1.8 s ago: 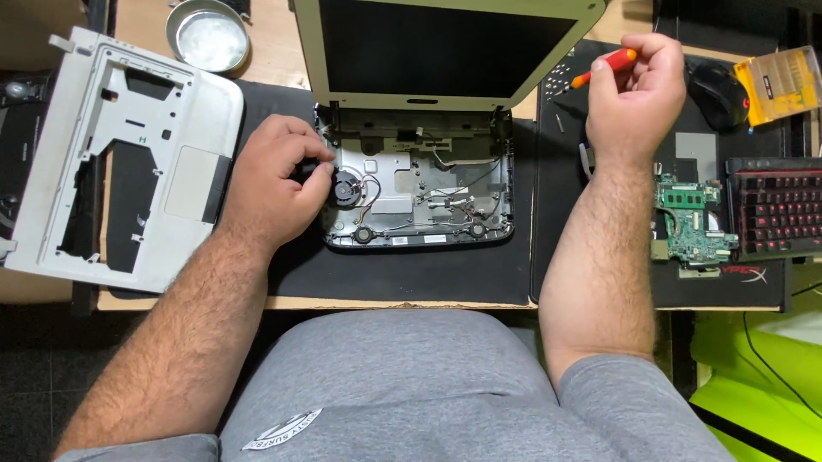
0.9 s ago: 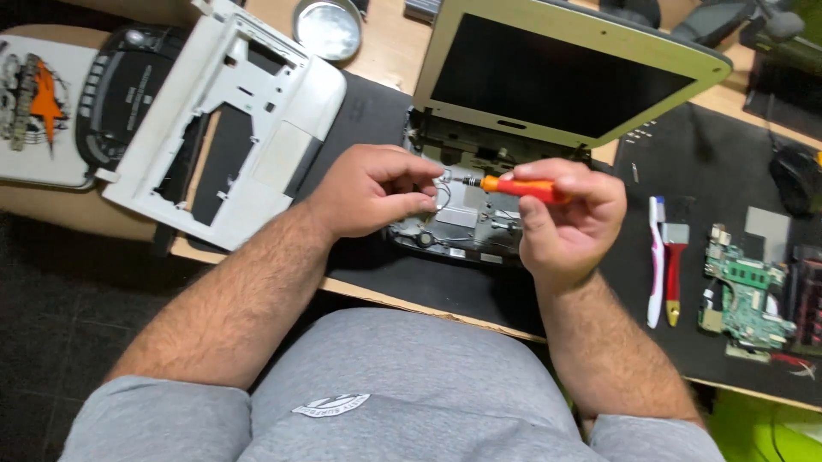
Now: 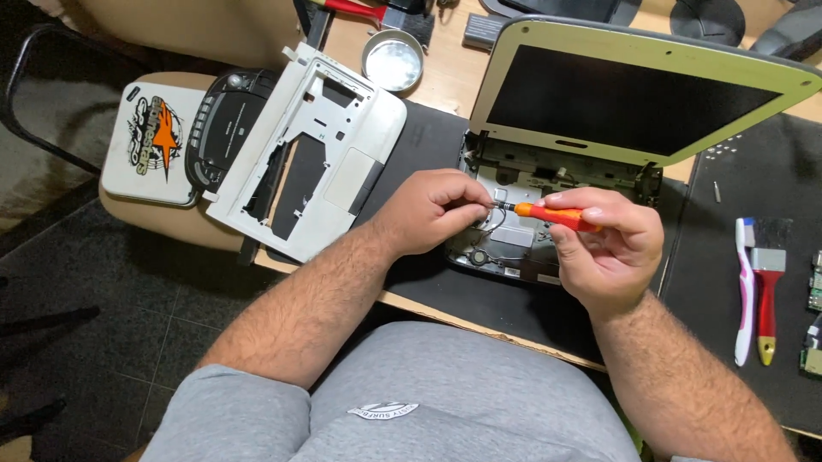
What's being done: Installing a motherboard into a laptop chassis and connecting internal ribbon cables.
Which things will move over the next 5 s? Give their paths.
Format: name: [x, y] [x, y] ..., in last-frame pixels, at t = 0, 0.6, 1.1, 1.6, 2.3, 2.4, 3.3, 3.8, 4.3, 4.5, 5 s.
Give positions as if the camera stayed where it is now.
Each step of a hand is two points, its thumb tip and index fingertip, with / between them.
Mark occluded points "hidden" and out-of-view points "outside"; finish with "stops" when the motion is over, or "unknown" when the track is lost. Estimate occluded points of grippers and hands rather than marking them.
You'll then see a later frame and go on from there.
red and orange screwdriver: [545, 213] [536, 225] [530, 227] [523, 226] [484, 222] [483, 221] [446, 211] [465, 213] stops
left hand: [486, 207]/[492, 204] [490, 223]/[485, 220] [490, 227]/[484, 223] [492, 225]/[488, 223] [443, 164]/[455, 158] [442, 166]/[457, 160] [447, 179]/[460, 175] [464, 219]/[463, 210] [473, 215]/[467, 216] [464, 217]/[470, 227] [476, 222]/[473, 212]
right hand: [553, 228]/[590, 218] [539, 236]/[566, 224] [525, 237]/[552, 225] [523, 233]/[538, 210] [478, 230]/[489, 210] [477, 229]/[488, 209] [440, 213]/[436, 198] [454, 229]/[455, 208] [449, 229]/[451, 213] [451, 224]/[460, 213] [449, 226]/[463, 211]

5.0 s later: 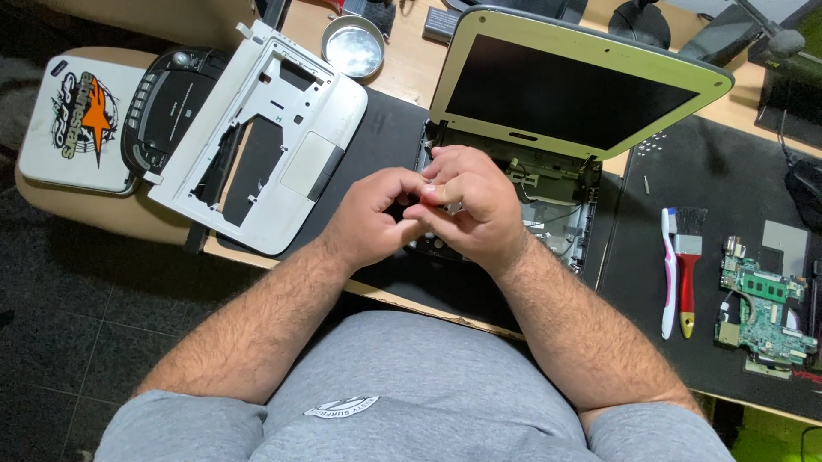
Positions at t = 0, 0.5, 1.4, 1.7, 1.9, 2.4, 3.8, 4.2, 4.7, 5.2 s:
left hand: [437, 206]/[434, 197] [436, 203]/[430, 194] [426, 198]/[433, 194] [424, 203]/[427, 195] [424, 197]/[432, 198] [430, 195]/[429, 198] [431, 198]/[427, 202] [388, 175]/[400, 161] [401, 188]/[410, 173] [402, 188]/[410, 176]
right hand: [411, 209]/[424, 194] [407, 211]/[416, 191] [416, 199]/[420, 189] [409, 206]/[420, 178] [433, 182]/[420, 172] [414, 199]/[437, 186] [413, 203]/[408, 179] [416, 207]/[417, 186] [418, 201]/[412, 181] [409, 202]/[407, 192]

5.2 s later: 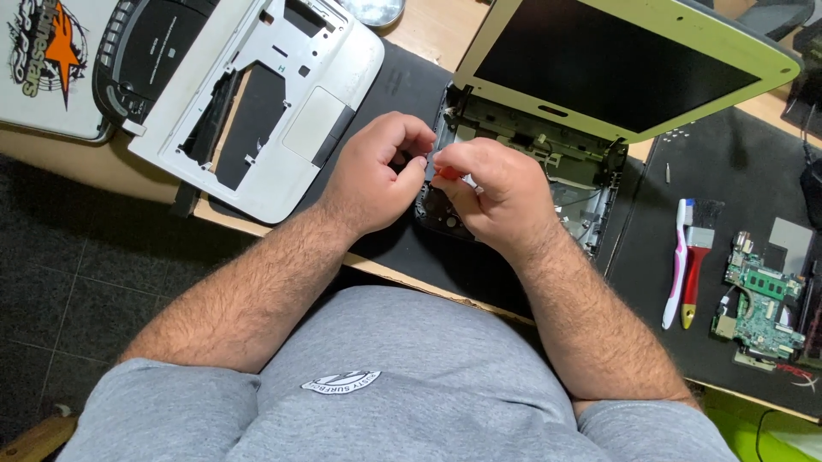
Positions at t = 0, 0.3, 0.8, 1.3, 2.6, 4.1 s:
red and orange screwdriver: [448, 173] [487, 165] [746, 191] [662, 185] [647, 176] hidden
small black cooling fan: [432, 167] [447, 171] [443, 175] [458, 167] hidden hidden
left hand: [420, 156]/[432, 143] [425, 164]/[434, 147] [441, 186]/[455, 163] [441, 186]/[466, 195] [445, 184]/[472, 173] [440, 187]/[477, 155]
right hand: [431, 173]/[431, 162] [474, 168]/[481, 144] [731, 184]/[776, 159] [642, 192]/[660, 160] [641, 182]/[663, 156] [590, 189]/[597, 182]

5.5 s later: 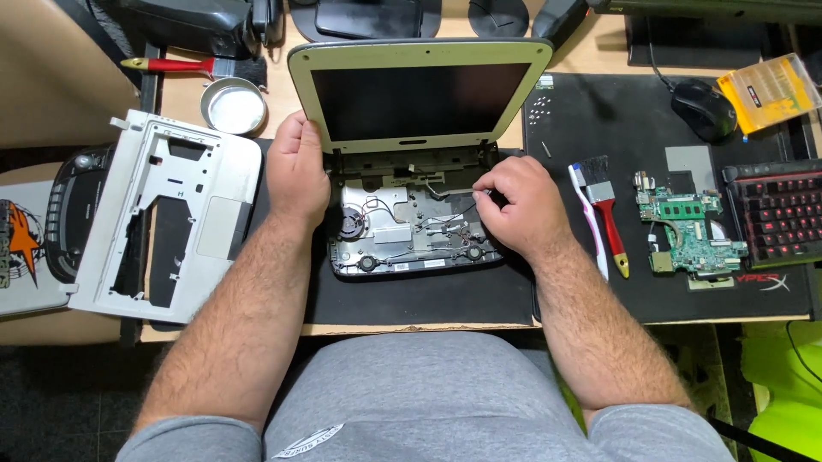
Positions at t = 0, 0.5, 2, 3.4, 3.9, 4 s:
left hand: [305, 118]/[330, 116] [304, 117]/[330, 114] [314, 125]/[299, 97] [313, 136]/[303, 114] stops
right hand: [477, 193]/[478, 191] [459, 190]/[470, 187] [480, 221]/[493, 220] [670, 238]/[676, 184] [671, 228]/[671, 185] [672, 230]/[674, 184]

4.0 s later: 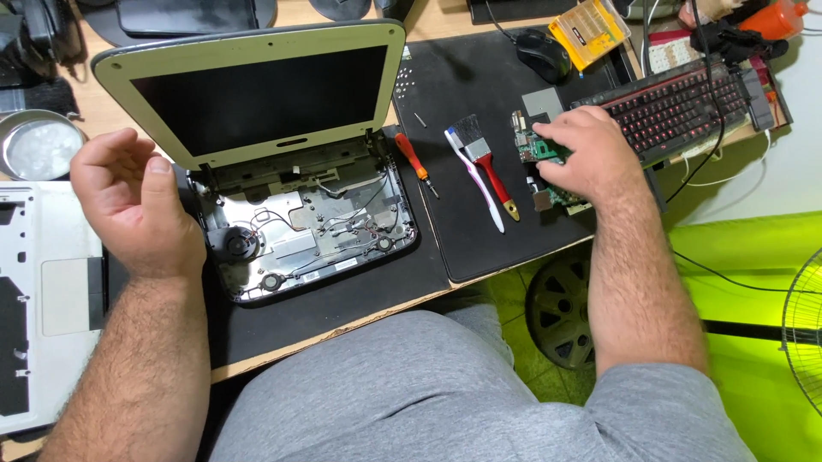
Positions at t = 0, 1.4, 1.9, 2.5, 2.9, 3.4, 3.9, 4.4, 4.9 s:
green laptop motherboard: [546, 159] [258, 213] [275, 190] [304, 187] [302, 207] [291, 225] [285, 244] stops
small black cooling fan: [240, 243] [240, 243] [240, 243] [232, 245] [226, 247] [227, 250] [214, 255] [192, 208] hidden
left hand: [157, 161]/[130, 137] [223, 190]/[224, 160] [167, 179]/[186, 154] [268, 225]/[272, 212] [235, 237]/[240, 242] [247, 239]/[232, 253] [239, 242]/[220, 256] [198, 209]/[201, 191] [203, 188]/[203, 198]
right hand: [542, 169]/[535, 128] [289, 252]/[249, 152] [335, 256]/[278, 146] [413, 221]/[290, 168] [409, 228]/[296, 188] [364, 271]/[287, 194] [340, 283]/[281, 218] stops

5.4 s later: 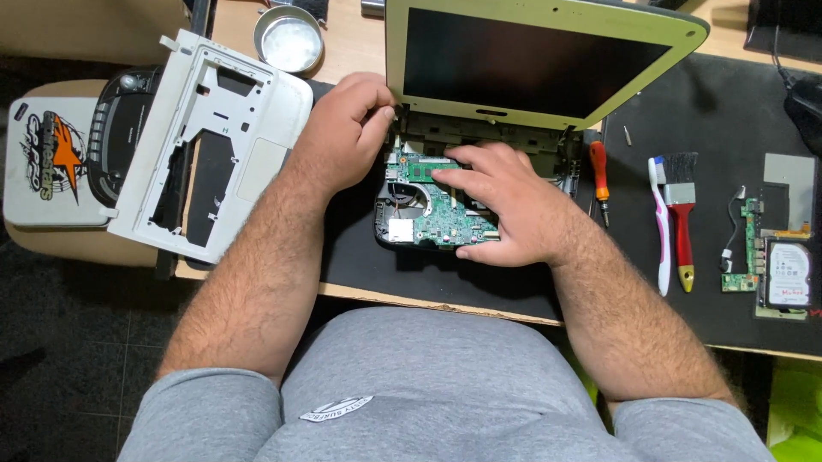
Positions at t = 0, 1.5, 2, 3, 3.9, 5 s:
green laptop motherboard: [439, 203] [442, 184] [451, 176] [451, 178] [447, 174] [441, 178]
left hand: [384, 108]/[388, 116] [385, 166]/[386, 139] [388, 153]/[381, 149] [428, 174]/[413, 166] [399, 176]/[394, 180] [374, 161]/[385, 163]
right hand: [460, 254]/[437, 174] [480, 221]/[457, 190] [463, 230]/[461, 194] [449, 223]/[454, 196] [451, 217]/[453, 197] [446, 221]/[444, 200]

